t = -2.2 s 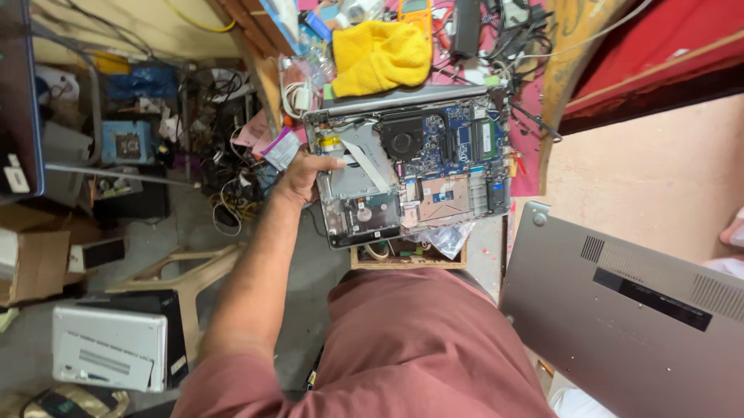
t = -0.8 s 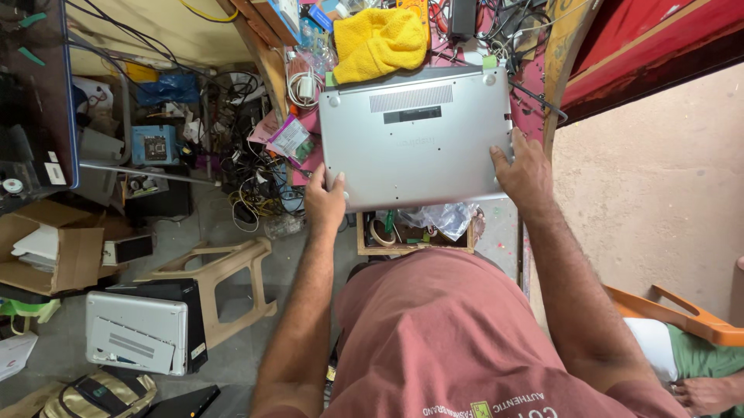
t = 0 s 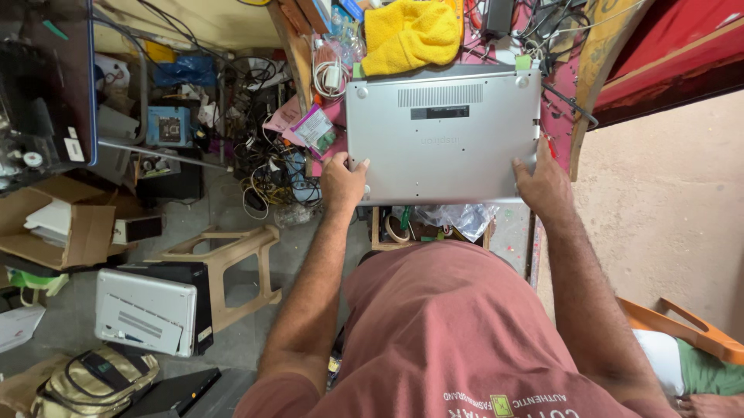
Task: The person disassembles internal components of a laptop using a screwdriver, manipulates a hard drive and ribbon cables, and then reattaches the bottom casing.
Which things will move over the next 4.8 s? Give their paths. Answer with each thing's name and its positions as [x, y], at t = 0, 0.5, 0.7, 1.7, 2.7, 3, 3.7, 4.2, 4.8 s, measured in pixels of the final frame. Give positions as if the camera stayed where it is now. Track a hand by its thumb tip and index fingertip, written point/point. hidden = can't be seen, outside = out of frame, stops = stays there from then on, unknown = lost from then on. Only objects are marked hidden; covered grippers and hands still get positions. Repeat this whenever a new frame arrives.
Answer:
silver laptop: [443, 136] [443, 136] [443, 136] [437, 138] [455, 142] [456, 144] [450, 152] [454, 135] [460, 178]
silver laptop bottom cover: [443, 138] [443, 139] [444, 140] [436, 142] [454, 151] [455, 151] [451, 156] [453, 144] [459, 180]
left hand: [367, 164]/[352, 161] [368, 165]/[354, 158] [368, 165]/[353, 155] [346, 117]/[340, 121] [337, 154]/[330, 131] [327, 161]/[321, 131] [328, 158]/[319, 139] [350, 144]/[344, 132] [352, 209]/[347, 169]
right hand: [516, 164]/[545, 137] [499, 196]/[547, 166] [499, 198]/[550, 165] [518, 141]/[538, 144] [533, 158]/[536, 147] [572, 152]/[582, 133] [569, 160]/[573, 143] [539, 153]/[549, 133] [569, 190]/[578, 144]

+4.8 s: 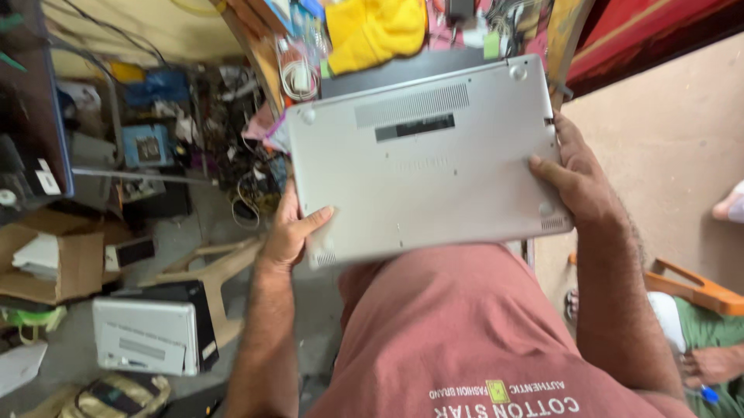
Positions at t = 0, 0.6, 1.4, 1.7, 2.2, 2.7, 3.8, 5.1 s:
silver laptop: [428, 163] [430, 178] [434, 154] [436, 150] [438, 148] [441, 140] [458, 184] [439, 189]
silver laptop bottom cover: [428, 165] [430, 174] [434, 151] [435, 147] [439, 143] [443, 135] [458, 187] [438, 195]
left hand: [327, 207]/[317, 169] [321, 199]/[320, 174] [312, 176]/[302, 162] [365, 190]/[350, 159] [346, 161]/[351, 146] [360, 156]/[349, 136] [316, 176]/[301, 159] [312, 215]/[312, 194]
right hand: [533, 160]/[537, 114] [536, 165]/[527, 138] [446, 175]/[431, 165] [435, 165]/[426, 156] [542, 148]/[546, 137] [522, 136]/[527, 113] [588, 110]/[600, 93] [604, 162]/[594, 139]

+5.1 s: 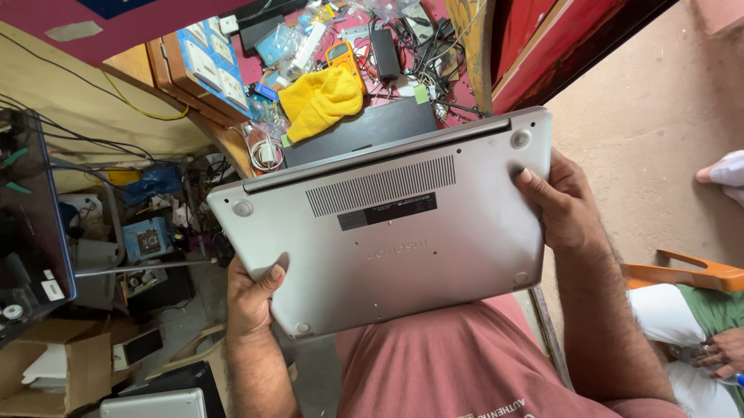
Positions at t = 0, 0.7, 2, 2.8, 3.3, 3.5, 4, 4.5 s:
silver laptop: [393, 223] [427, 220] [406, 191] [385, 174] [381, 183] stops
silver laptop bottom cover: [393, 229] [428, 224] [407, 192] [385, 174] [381, 183] stops
thin screwdriver: hidden hidden hidden hidden hidden [484, 146] [419, 183] [378, 191]
left hand: [279, 269]/[278, 250] [299, 259]/[296, 232] [306, 263]/[309, 254] [317, 213]/[319, 223] [297, 253]/[301, 260] [298, 299]/[304, 306] [306, 338]/[315, 352] [324, 340]/[329, 348]
right hand: [521, 172]/[511, 154] [525, 184]/[515, 172] [486, 190]/[494, 199] [459, 165]/[477, 139] [482, 151]/[489, 131] [495, 145]/[496, 132] [452, 185]/[438, 178] [397, 191]/[390, 187]

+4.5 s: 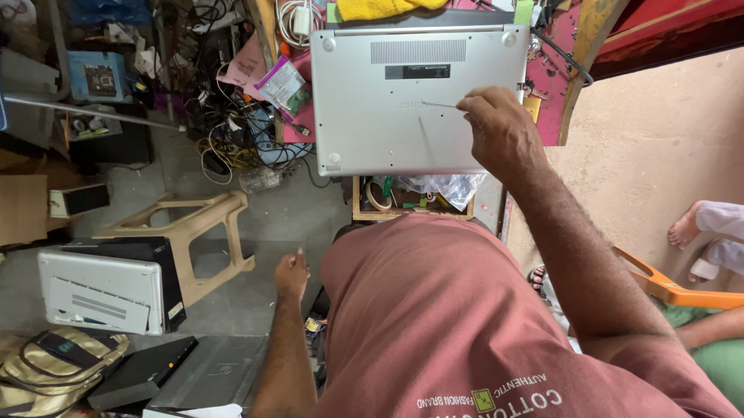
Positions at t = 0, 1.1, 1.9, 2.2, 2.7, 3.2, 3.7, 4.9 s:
thin screwdriver: [445, 106] [511, 30] [475, 25] [475, 24] [470, 31] [461, 33] [453, 32] [455, 46]
left hand: [301, 247]/[302, 255] [306, 244]/[306, 252] [306, 231]/[305, 235] [327, 163]/[294, 146] [417, 136]/[400, 38] [419, 136]/[397, 35] [417, 135]/[397, 36] [415, 138]/[391, 38]
right hand: [468, 114]/[463, 106] [539, 28]/[534, 29] outside outside outside [469, 4]/outside [461, 4]/outside [467, 15]/outside

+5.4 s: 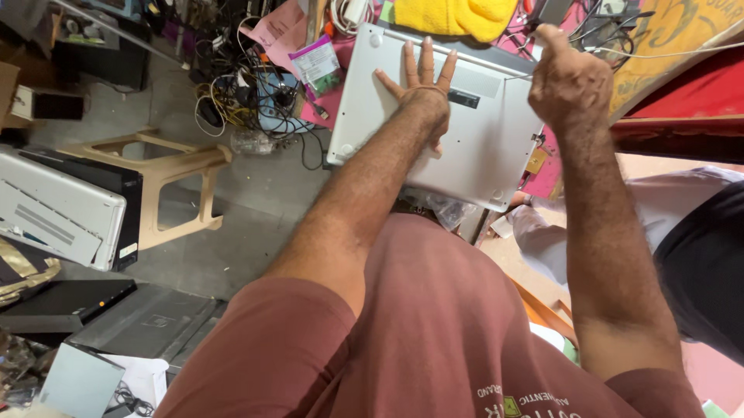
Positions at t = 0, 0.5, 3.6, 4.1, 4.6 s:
left hand: [444, 153]/[450, 48] [444, 154]/[450, 53] [354, 355]/[347, 356] [346, 333]/[340, 331] [325, 325]/[319, 323]
right hand: [549, 56]/[548, 30] [532, 49]/[539, 21] unknown

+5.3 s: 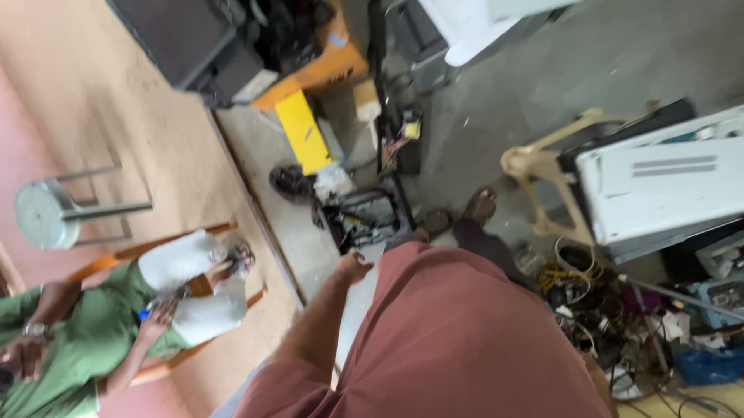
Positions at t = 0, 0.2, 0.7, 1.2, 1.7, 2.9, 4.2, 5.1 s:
left hand: [376, 262]/[364, 255] [378, 251]/[365, 243] [352, 241]/[344, 240] [331, 178]/[322, 180] [317, 99]/[317, 101] outside outside outside
right hand: [563, 336]/[571, 341] [575, 313]/[581, 320] [552, 233]/[560, 238] [538, 184]/[543, 200] [508, 11]/[520, 16] outside outside outside

